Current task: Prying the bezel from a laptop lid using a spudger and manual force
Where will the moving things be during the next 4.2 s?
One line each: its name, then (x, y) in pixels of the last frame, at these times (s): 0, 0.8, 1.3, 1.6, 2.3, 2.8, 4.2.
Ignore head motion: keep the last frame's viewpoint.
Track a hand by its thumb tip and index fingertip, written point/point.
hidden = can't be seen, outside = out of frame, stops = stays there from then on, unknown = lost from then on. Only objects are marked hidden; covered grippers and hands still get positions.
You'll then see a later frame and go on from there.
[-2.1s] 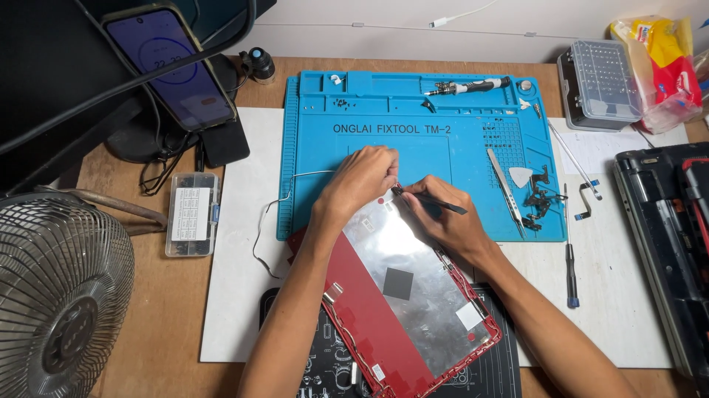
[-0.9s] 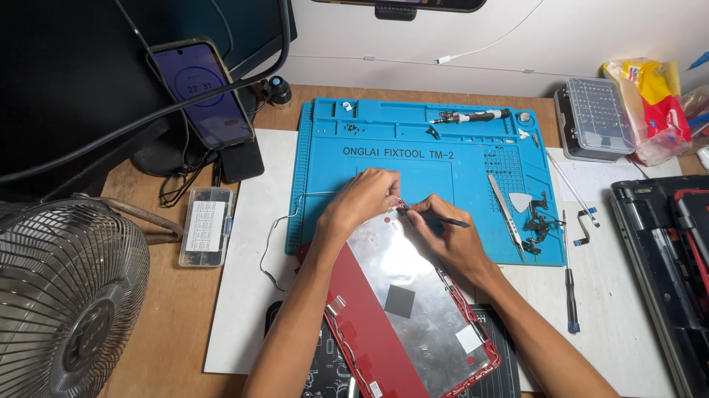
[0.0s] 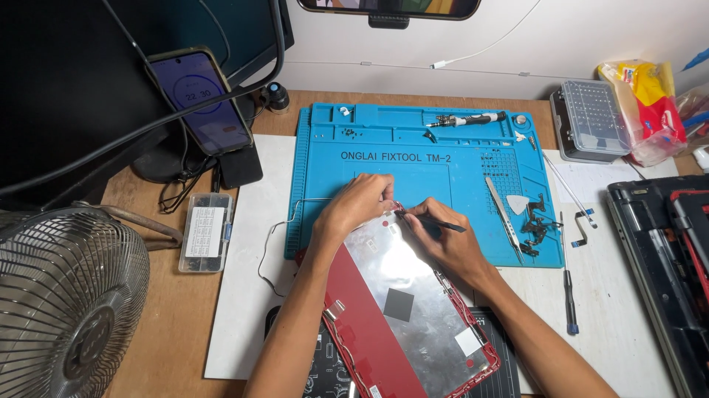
black spudger tool: (434, 220) (434, 222) (434, 222) (434, 223) (433, 222) (434, 221) (429, 194)
thin white antenna cable: (298, 203) (298, 203) (298, 203) (297, 208) (338, 202) (311, 209) (300, 217)
left hand: (388, 206)/(386, 210) (386, 203)/(384, 206) (384, 201)/(381, 206) (378, 203)/(374, 209) (328, 202)/(326, 209) (306, 215)/(301, 219) (377, 211)/(374, 216)
right hand: (405, 216)/(407, 218) (404, 217)/(409, 219) (404, 218)/(410, 220) (405, 217)/(410, 219) (405, 217)/(409, 219) (406, 217)/(408, 219) (441, 205)/(423, 188)

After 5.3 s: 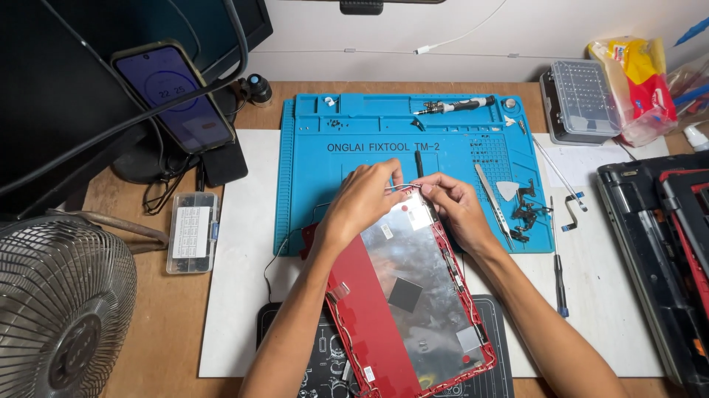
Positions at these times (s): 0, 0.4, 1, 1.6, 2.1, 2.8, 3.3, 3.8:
thin white antenna cable: (315, 208) (319, 209) (302, 238) (326, 211) (327, 203) (333, 205) (334, 207) (328, 204)
left hand: (402, 197)/(397, 192) (406, 194)/(402, 194) (412, 186)/(410, 197) (405, 192)/(403, 198) (398, 185)/(397, 191) (406, 191)/(409, 200) (409, 195)/(411, 201) (402, 185)/(409, 189)

